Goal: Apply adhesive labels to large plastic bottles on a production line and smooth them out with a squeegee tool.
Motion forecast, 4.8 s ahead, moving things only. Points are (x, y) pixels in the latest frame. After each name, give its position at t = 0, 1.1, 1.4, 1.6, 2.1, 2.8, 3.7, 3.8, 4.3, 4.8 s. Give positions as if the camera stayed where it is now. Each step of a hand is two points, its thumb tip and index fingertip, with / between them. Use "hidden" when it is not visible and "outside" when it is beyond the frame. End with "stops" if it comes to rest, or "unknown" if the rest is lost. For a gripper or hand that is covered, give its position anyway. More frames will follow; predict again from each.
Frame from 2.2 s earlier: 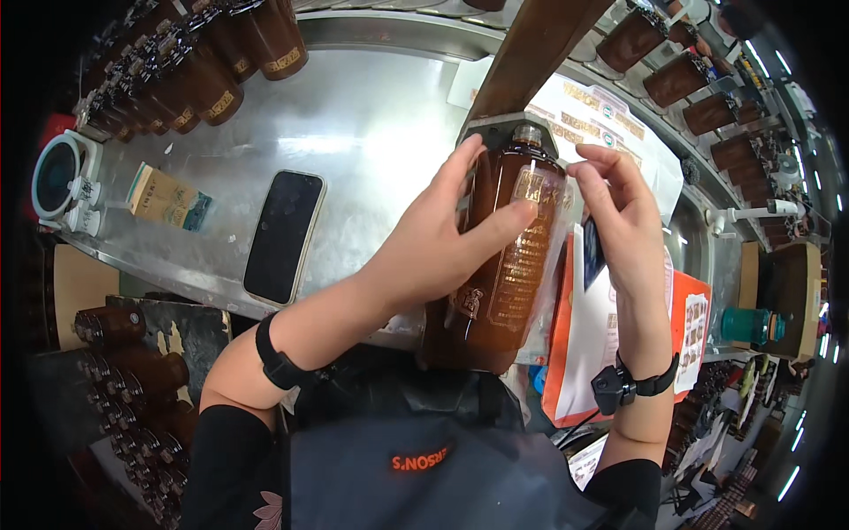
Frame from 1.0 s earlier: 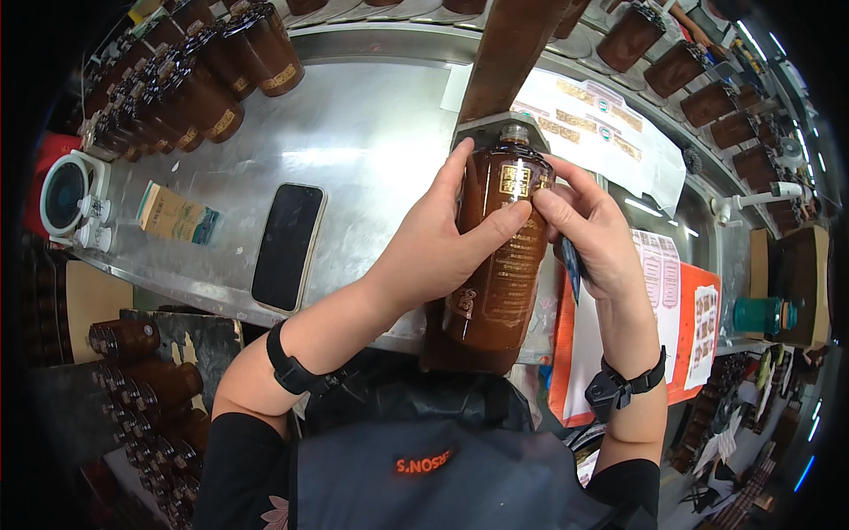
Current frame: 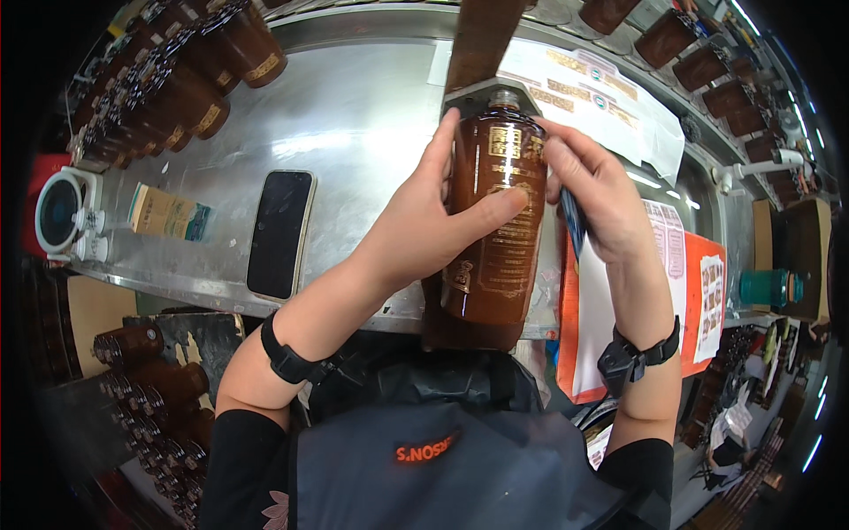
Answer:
dark blue squeegee: (573, 219) (569, 232) (566, 286) (583, 255) (505, 228) (528, 251) (515, 176) (533, 156) (598, 85) (492, 383)
left hand: (519, 199)/(461, 126) (502, 245)/(457, 143) (500, 243)/(462, 145) (502, 242)/(464, 148) (497, 285)/(436, 150) (501, 333)/(454, 163) (498, 307)/(458, 166) (499, 314)/(456, 167) (491, 312)/(446, 165) (479, 299)/(457, 172)
right hand: (549, 146)/(536, 130) (528, 177)/(525, 136) (526, 249)/(524, 189) (560, 194)/(548, 189) (534, 217)/(525, 174) (554, 278)/(531, 264) (539, 145)/(528, 123) (530, 170)/(509, 156) (573, 166)/(564, 150) (551, 262)/(527, 255)

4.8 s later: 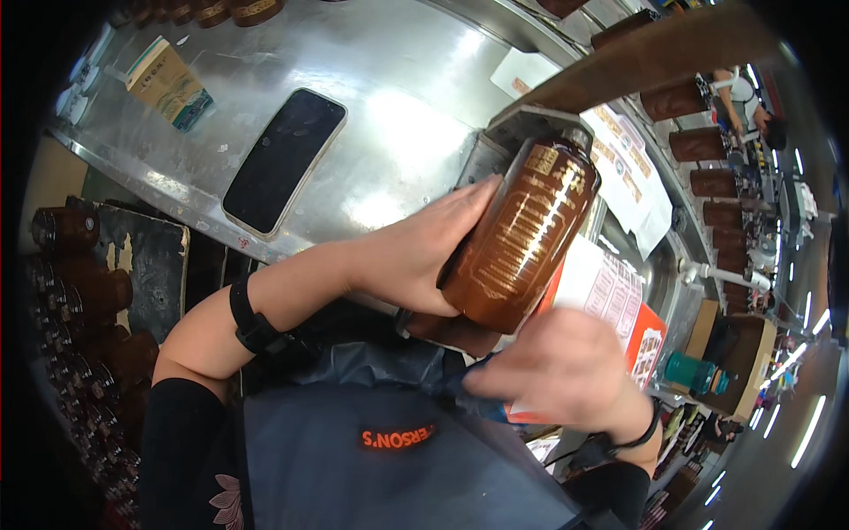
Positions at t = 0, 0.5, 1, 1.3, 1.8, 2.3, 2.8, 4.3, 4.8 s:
dark blue squeegee: (480, 391) hidden hidden hidden (482, 392) (520, 261) hidden (611, 223) (464, 356)
left hand: (470, 303)/(503, 179) (474, 313)/(504, 186) (463, 308)/(498, 180) (461, 302)/(495, 170) (481, 315)/(494, 188) (481, 312)/(496, 193) (492, 325)/(504, 178) (484, 298)/(507, 182) (467, 305)/(511, 206)
right hand: (566, 298)/(553, 285) (604, 205)/(601, 184) (575, 270)/(575, 251) (583, 229)/(575, 206) (516, 396)/(495, 381) (561, 283)/(552, 268) (552, 286)/(547, 280) (610, 226)/(605, 207) (501, 381)/(481, 368)

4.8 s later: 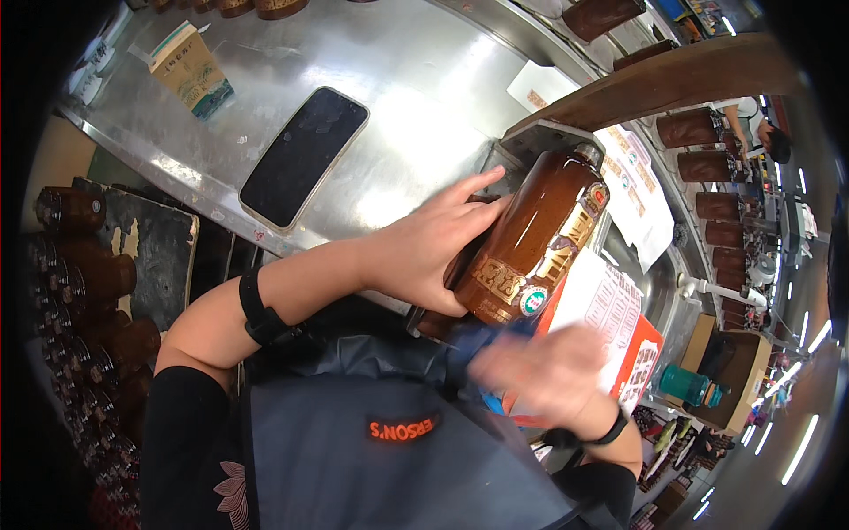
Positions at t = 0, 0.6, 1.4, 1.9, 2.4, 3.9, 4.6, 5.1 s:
amber bottle with gold text labels: (535, 238) (520, 228) outside outside outside stops
plain amber bottle: hidden hidden hidden (629, 52) (732, 143) (517, 224) (524, 228) (524, 228)
dark blue squeegee: (471, 351) (654, 233) (682, 208) (646, 48) (733, 204) (586, 141) (640, 209) (708, 349)
gold label strip with green emblem: (602, 138) (602, 138) (602, 138) (602, 138) (602, 138) (508, 99) (575, 76) (688, 255)
left hand: (474, 303)/(519, 209) (575, 179)/(543, 151) outside outside (548, 230)/(602, 127) (500, 239)/(497, 150) (482, 155)/(503, 116) (660, 331)/(756, 231)
right hand: (505, 377)/(487, 363) (646, 236)/(663, 224) (694, 201)/(702, 182) (648, 15)/(664, 25) (744, 129)/(750, 147) (517, 101)/(512, 54) (595, 51)/(594, 45) (721, 278)/(724, 257)

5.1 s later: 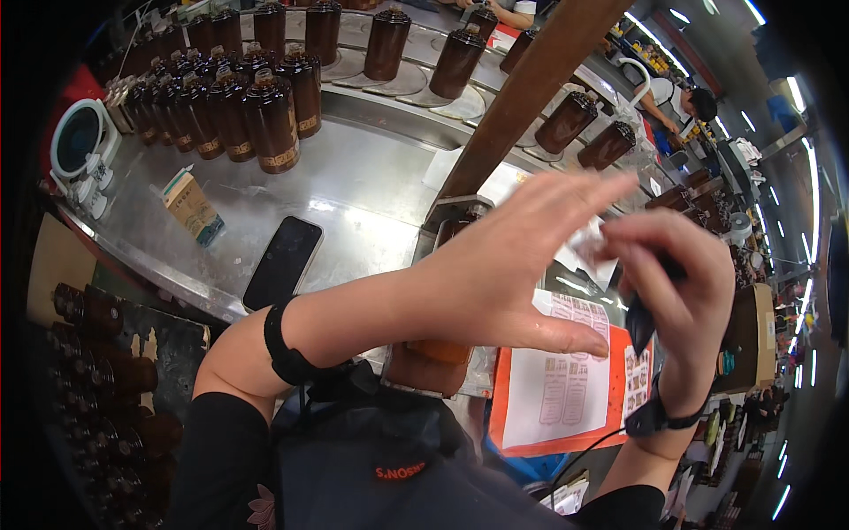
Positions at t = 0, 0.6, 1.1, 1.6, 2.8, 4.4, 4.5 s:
dark blue squeegee: (643, 311) (538, 410) (506, 396) (501, 394) (488, 394) (501, 383) (501, 384)
gold label strip with green emblem: (586, 246) (478, 349) (461, 335) (457, 337) (447, 332) (457, 338) (457, 338)
left hand: (588, 320)/(623, 186) (431, 357)/(425, 349) (421, 329)/(409, 323) (411, 326)/(402, 326) (447, 350)/(441, 259) (441, 328)/(443, 264) (441, 328)/(443, 264)
right hand: (624, 246)/(614, 227) (537, 359)/(535, 357) (504, 347)/(500, 343) (497, 346)/(493, 340) (466, 343)/(471, 299) (477, 343)/(492, 293) (477, 342)/(492, 293)

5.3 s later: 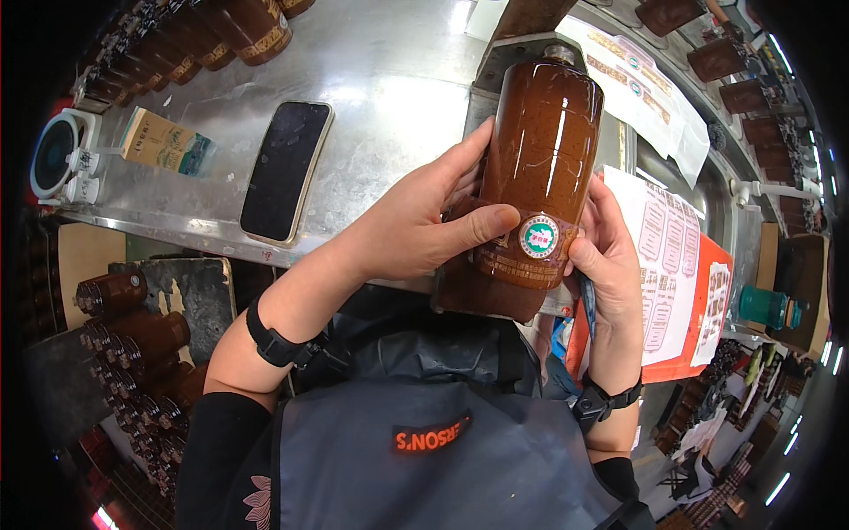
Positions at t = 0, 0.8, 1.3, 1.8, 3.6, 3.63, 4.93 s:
gold label strip with green emblem: (539, 237) (540, 238) (544, 239) (545, 238) (515, 234) (518, 230) (538, 238)

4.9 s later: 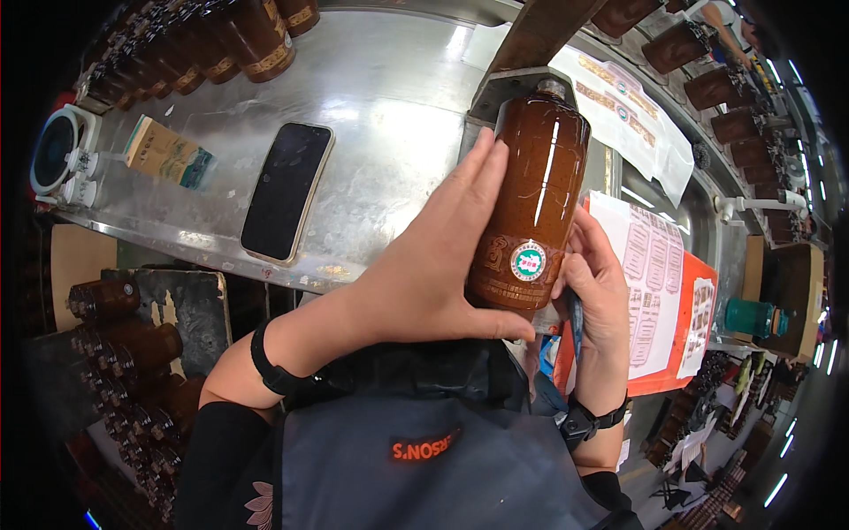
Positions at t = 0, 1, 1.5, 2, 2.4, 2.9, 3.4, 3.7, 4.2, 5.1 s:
plain amber bottle: (529, 199) (516, 195) (521, 196) (510, 192) (510, 191) (506, 189) (492, 187) (498, 188) (522, 189) (534, 199)
dark blue squeegee: (576, 318) (553, 327) (596, 258) (554, 265) (582, 254) (578, 253) (575, 257) (554, 255) (541, 284) (604, 300)
gold label strip with green emblem: (528, 261) (475, 249) (477, 248) (462, 241) (458, 235) (453, 236) (444, 233) (454, 237) (507, 244) (541, 256)
left hand: (521, 324)/(500, 144) (512, 273)/(474, 147) (505, 268)/(475, 146) (488, 261)/(467, 145) (487, 255)/(469, 148) (475, 310)/(474, 145) (465, 286)/(476, 164) (470, 289)/(481, 165) (492, 270)/(492, 142) (508, 284)/(509, 162)
right hand: (563, 255)/(564, 201) (538, 257)/(536, 211) (621, 232)/(592, 211) (559, 267)/(556, 247) (583, 249)/(579, 233) (583, 253)/(577, 230) (577, 260)/(574, 236) (562, 261)/(555, 236) (561, 323)/(547, 288) (584, 312)/(602, 279)

